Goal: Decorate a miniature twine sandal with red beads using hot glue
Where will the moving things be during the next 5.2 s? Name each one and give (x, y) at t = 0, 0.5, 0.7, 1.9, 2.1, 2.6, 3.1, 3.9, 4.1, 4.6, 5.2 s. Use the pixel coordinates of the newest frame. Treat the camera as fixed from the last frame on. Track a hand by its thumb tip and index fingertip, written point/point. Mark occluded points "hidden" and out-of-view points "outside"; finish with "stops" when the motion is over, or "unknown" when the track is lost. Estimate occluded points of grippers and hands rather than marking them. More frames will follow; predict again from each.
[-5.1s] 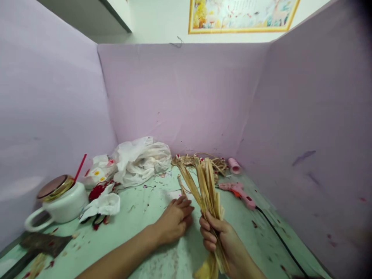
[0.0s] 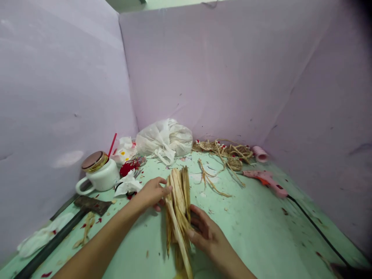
bundle of dried corn husks: (179, 211) (173, 209) (166, 208) (156, 197) stops
single pale corn husk: hidden hidden hidden (200, 194) (205, 211) (225, 253) (237, 238) (225, 240) (223, 239) (222, 238) (220, 235)
left hand: (174, 185)/(170, 186) (169, 204)/(162, 212) (158, 187)/(148, 193) (179, 174)/(178, 180) (190, 177)/(189, 185) (211, 200)/(211, 207) (209, 194)/(209, 198) (216, 208)/(211, 215) (222, 215)/(214, 219) (215, 208)/(212, 215) (215, 212)/(215, 216)
right hand: (188, 229)/(185, 206) (180, 236)/(176, 213) (184, 225)/(182, 212) (217, 205)/(218, 202) (217, 205)/(219, 203) (218, 208)/(213, 213) (217, 214)/(213, 205) (216, 216)/(212, 213) (214, 221)/(212, 210) (222, 213)/(217, 206) (221, 217)/(218, 203)

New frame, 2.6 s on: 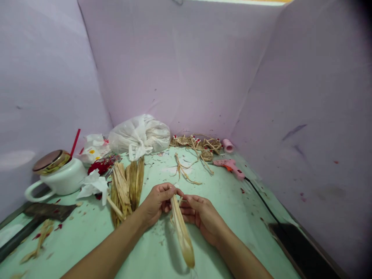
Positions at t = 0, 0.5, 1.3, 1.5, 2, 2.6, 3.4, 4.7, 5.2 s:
single pale corn husk: (182, 231) (192, 217) (180, 220) (179, 219) (179, 218) (180, 217) (189, 209) (192, 213) (192, 213)
left hand: (178, 188)/(179, 195) (177, 184)/(179, 187) (183, 195)/(179, 202) (188, 201)/(182, 205) (183, 196)/(181, 202) (183, 200)/(184, 203) (172, 185)/(171, 186) (183, 197)/(185, 192) (181, 195)/(178, 190)
right hand: (184, 195)/(181, 200) (183, 200)/(182, 194) (181, 202)/(181, 200) (181, 207)/(182, 198) (187, 199)/(184, 194) (187, 203)/(187, 191) (194, 192)/(194, 184) (196, 202)/(195, 207) (219, 186)/(222, 199)

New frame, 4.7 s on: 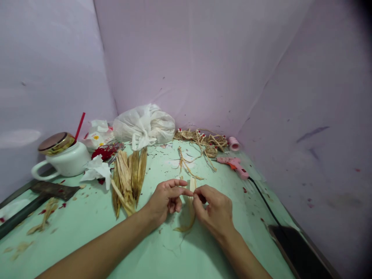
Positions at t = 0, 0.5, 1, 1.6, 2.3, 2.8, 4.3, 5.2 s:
left hand: (185, 189)/(186, 185) (182, 187)/(179, 183) (186, 189)/(179, 187) (188, 195)/(189, 197) (182, 187)/(180, 193) (180, 187)/(179, 189) (178, 182)/(170, 187) (181, 186)/(179, 184)
right hand: (197, 196)/(195, 201) (222, 183)/(225, 196) (204, 189)/(202, 179) (192, 196)/(192, 183) (190, 195)/(187, 182) (197, 188)/(194, 181) (215, 180)/(220, 195) (200, 191)/(197, 194)

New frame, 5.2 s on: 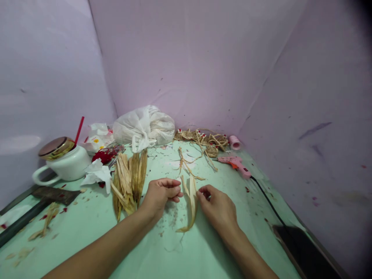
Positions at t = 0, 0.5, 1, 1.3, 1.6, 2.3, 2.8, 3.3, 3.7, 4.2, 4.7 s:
single pale corn husk: (192, 203) (192, 203) (190, 211) (186, 208) (185, 211) (188, 226) (188, 226) (185, 224) stops
left hand: (182, 188)/(179, 185) (178, 185)/(179, 183) (191, 194)/(184, 199) (185, 193)/(180, 196) (187, 194)/(183, 194) (194, 201)/(191, 204) (193, 201)/(186, 202) (190, 199)/(186, 201) (190, 199)/(188, 202) (191, 200)/(189, 204) (188, 201)/(189, 204)
right hand: (201, 192)/(199, 195) (202, 188)/(198, 187) (192, 193)/(190, 196) (189, 192)/(189, 187) (184, 201)/(184, 206) (189, 198)/(194, 200) (186, 204)/(189, 201) (187, 201)/(192, 202) (186, 199)/(192, 201) (188, 201)/(192, 205) (189, 201)/(192, 205)

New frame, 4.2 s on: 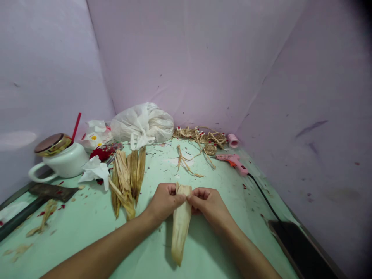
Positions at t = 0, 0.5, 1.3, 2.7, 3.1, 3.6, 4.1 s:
single pale corn husk: (181, 222) (182, 222) (184, 224) (179, 215) (183, 216) (183, 221) (182, 220)
thin corn husk strip: hidden hidden hidden (303, 199) (208, 214) (202, 194) (195, 190)
left hand: (189, 196)/(187, 200) (186, 198)/(187, 200) (182, 198)/(185, 201) (184, 188)/(179, 192) (186, 193)/(183, 196) (188, 197)/(186, 199) (190, 197)/(187, 199)
right hand: (186, 197)/(191, 201) (188, 198)/(190, 202) (186, 196)/(188, 202) (248, 184)/(229, 188) (194, 184)/(196, 186) (186, 195)/(190, 200) (185, 194)/(192, 201)

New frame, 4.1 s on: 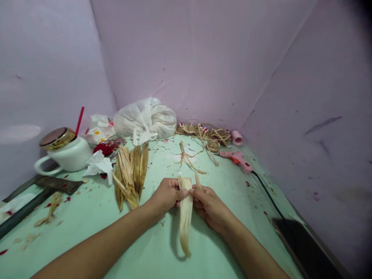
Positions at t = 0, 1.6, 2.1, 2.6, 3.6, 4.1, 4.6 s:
single pale corn husk: (185, 215) (174, 212) (172, 215) (173, 213) (174, 217) stops
thin corn husk strip: (199, 186) (195, 208) (199, 223) stops
black smartphone: (299, 246) (299, 246) (299, 246) outside hidden hidden (332, 214)
right hand: (188, 189)/(195, 197) (232, 235)/(226, 213) unknown

